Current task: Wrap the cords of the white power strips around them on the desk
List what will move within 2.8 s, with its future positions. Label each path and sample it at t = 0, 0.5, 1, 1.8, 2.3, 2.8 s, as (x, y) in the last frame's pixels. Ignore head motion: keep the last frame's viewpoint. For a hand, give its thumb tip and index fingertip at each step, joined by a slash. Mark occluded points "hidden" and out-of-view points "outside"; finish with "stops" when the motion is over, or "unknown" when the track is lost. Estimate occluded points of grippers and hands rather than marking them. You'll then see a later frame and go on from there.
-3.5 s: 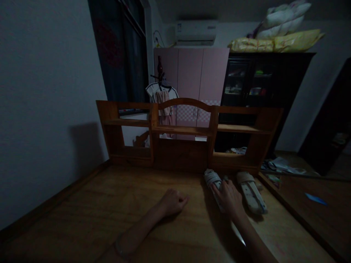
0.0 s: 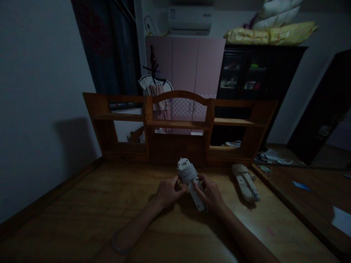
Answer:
left hand: (184, 186)/(180, 186) (183, 187)/(179, 185) (177, 182)/(179, 182) (183, 186)/(182, 180) (182, 186)/(179, 180) (179, 183)/(176, 171)

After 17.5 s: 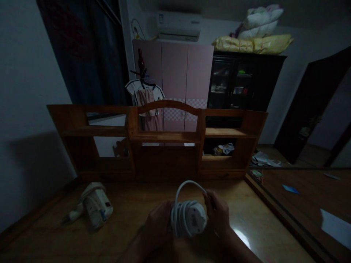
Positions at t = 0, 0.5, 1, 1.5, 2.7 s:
white power strip with coiled grey-white cord: (181, 219) (160, 193) (151, 194) (173, 200) (185, 231)
left hand: (174, 222)/(176, 203) (165, 199)/(154, 183) (159, 193)/(153, 191) (169, 209)/(165, 186) (179, 231)/(190, 214)
right hand: (205, 198)/(203, 196) (218, 187)/(216, 188) (212, 188)/(211, 189) (209, 191)/(212, 182) (199, 200)/(193, 192)

